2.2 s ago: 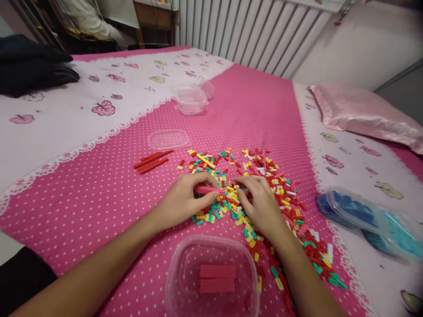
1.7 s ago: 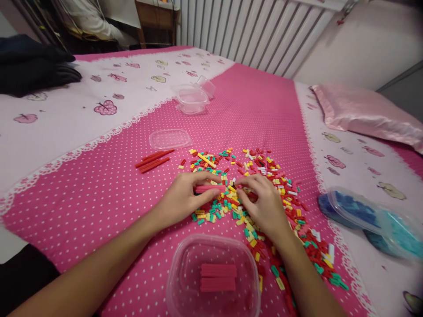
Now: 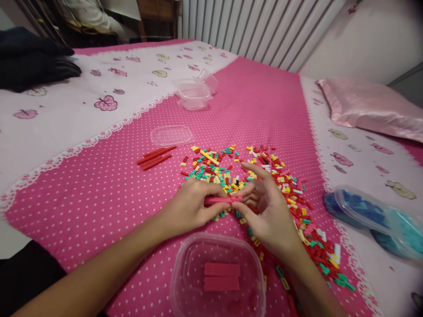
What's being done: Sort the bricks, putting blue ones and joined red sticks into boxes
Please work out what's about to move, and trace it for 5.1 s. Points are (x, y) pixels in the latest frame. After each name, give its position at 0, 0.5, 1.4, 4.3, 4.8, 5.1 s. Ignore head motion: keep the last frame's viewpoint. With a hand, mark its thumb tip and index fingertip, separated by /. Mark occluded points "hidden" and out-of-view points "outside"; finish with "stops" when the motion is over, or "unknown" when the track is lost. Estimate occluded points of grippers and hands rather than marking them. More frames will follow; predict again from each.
pink stick of joined bricks: (222, 200) (220, 201) (222, 197) (225, 245) (223, 248) (223, 248)
left hand: (230, 204)/(223, 212) (220, 205)/(221, 209) (227, 201)/(228, 205) (228, 288)/(234, 283) (197, 162)/(198, 165) (203, 170)/(208, 162)
right hand: (233, 202)/(240, 167) (231, 203)/(240, 172) (231, 201)/(242, 181) (243, 187)/(233, 193) (276, 178)/(275, 160) (293, 176)/(297, 161)

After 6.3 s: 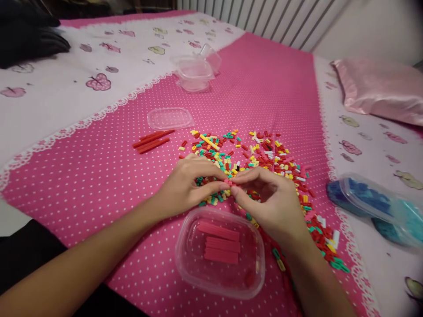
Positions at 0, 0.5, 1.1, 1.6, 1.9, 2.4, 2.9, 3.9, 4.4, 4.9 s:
pink stick of joined bricks: (229, 182) (225, 191) (228, 186) (227, 184) (228, 187) (226, 191) (228, 190) (219, 183) (223, 179) (225, 172)
left hand: (230, 186)/(226, 187) (231, 197)/(222, 198) (230, 192)/(225, 192) (228, 189)/(224, 190) (227, 192)/(224, 193) (225, 194)/(222, 196) (226, 194)/(222, 198) (224, 186)/(217, 190) (224, 182)/(214, 189) (221, 177)/(217, 183)
right hand: (232, 187)/(234, 184) (227, 195)/(228, 196) (230, 190)/(229, 188) (232, 188)/(227, 187) (233, 186)/(237, 174) (225, 191)/(229, 179) (226, 191)/(236, 178) (268, 170)/(268, 154) (291, 160)/(291, 160) (240, 175)/(232, 169)

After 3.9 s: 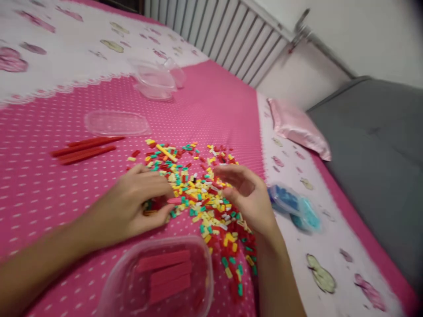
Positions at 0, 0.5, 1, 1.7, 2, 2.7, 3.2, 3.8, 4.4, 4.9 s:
pink stick of joined bricks: (174, 201) (179, 197) (181, 189) (179, 196) (178, 199) (175, 201) (176, 200) (176, 205) (178, 200) (178, 204)
left hand: (179, 204)/(172, 208) (179, 200)/(169, 208) (176, 195)/(173, 201) (178, 200)/(174, 205) (176, 202)/(174, 206) (179, 204)/(176, 209) (178, 203)/(178, 205) (180, 206)/(176, 213) (181, 202)/(177, 206) (178, 206)/(173, 212)
right hand: (220, 186)/(221, 171) (242, 174)/(242, 174) (194, 192)/(188, 186) (186, 199)/(184, 198) (184, 202)/(182, 201) (182, 204)/(184, 203) (184, 201)/(186, 200) (184, 205)/(182, 207) (181, 204)/(186, 197) (185, 205)/(204, 186)

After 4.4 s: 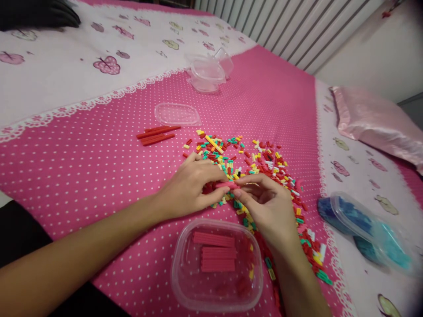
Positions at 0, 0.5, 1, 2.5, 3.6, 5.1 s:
pink stick of joined bricks: (227, 186) (226, 189) (226, 189) (223, 180) (225, 177) (222, 184)
left hand: (230, 188)/(223, 192) (226, 191)/(220, 196) (229, 192)/(221, 197) (229, 187)/(219, 189) (227, 182)/(226, 182) (231, 186)/(225, 190)
right hand: (230, 190)/(235, 184) (234, 192)/(255, 176) (233, 191)/(248, 183) (304, 173)/(303, 159) (248, 184)/(247, 165) (233, 189)/(228, 191)

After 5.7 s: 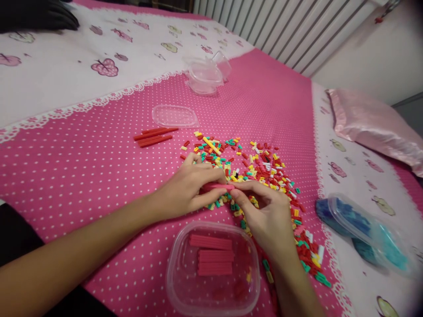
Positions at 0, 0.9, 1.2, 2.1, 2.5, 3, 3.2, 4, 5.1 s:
left hand: (229, 191)/(222, 193) (230, 193)/(223, 197) (230, 194)/(222, 198) (230, 190)/(219, 198) (220, 183)/(217, 188) (229, 189)/(225, 191) stops
right hand: (231, 189)/(226, 189) (230, 190)/(241, 192) (230, 189)/(237, 191) (233, 185)/(241, 173) (235, 184)/(239, 172) (234, 187)/(240, 175) (230, 188)/(234, 177) (238, 188)/(244, 171) (237, 188)/(248, 177)

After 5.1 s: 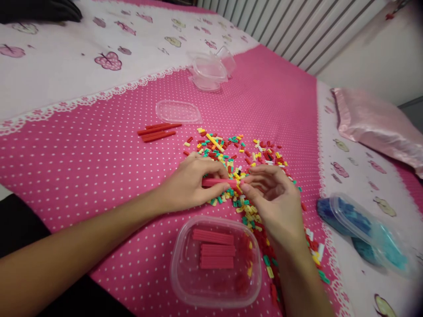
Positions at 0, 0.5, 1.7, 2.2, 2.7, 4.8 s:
pink stick of joined bricks: (219, 182) (222, 185) (204, 259) hidden hidden (223, 236)
clear plastic box of pink sticks: (216, 262) (216, 262) (216, 262) (216, 262) (216, 262) (203, 234)
left hand: (231, 185)/(225, 187) (233, 193)/(226, 191) (228, 240)/(213, 240) unknown
right hand: (240, 184)/(251, 173) (236, 190)/(249, 184) (284, 171)/(290, 169) (275, 175)/(278, 176) (264, 179)/(262, 180) (308, 211)/(304, 215)

